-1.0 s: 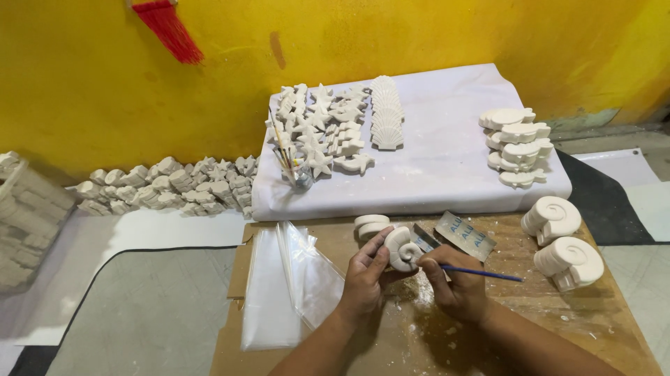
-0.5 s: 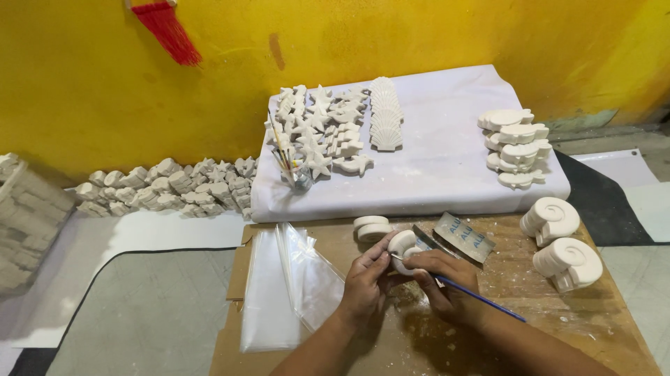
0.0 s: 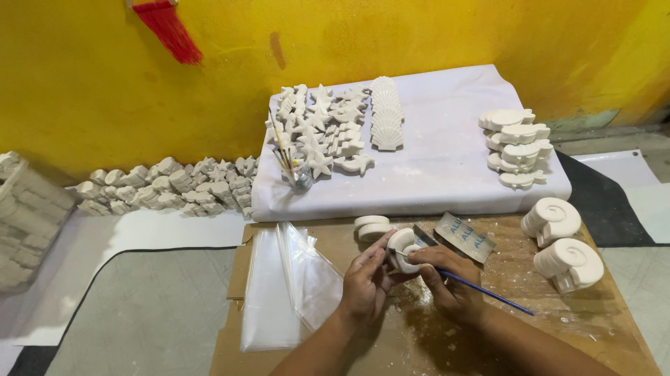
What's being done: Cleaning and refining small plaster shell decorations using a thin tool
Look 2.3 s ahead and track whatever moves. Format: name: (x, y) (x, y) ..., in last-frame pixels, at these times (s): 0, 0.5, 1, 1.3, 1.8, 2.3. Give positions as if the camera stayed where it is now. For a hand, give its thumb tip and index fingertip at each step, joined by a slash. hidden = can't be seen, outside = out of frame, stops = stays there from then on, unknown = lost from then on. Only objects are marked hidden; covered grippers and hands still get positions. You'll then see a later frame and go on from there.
white plaster spiral shell: (404, 251) (400, 247) (398, 246) (395, 244) stops
thin blue-handled tool: (465, 282) (471, 264) (467, 280) (468, 267) (470, 269) (474, 270)
left hand: (382, 251)/(394, 233) (392, 251)/(393, 229) (391, 251)/(389, 227) (389, 251)/(385, 227) stops
right hand: (424, 267)/(411, 258) (424, 262)/(415, 264) (425, 265)/(416, 265) (430, 258)/(423, 261) stops

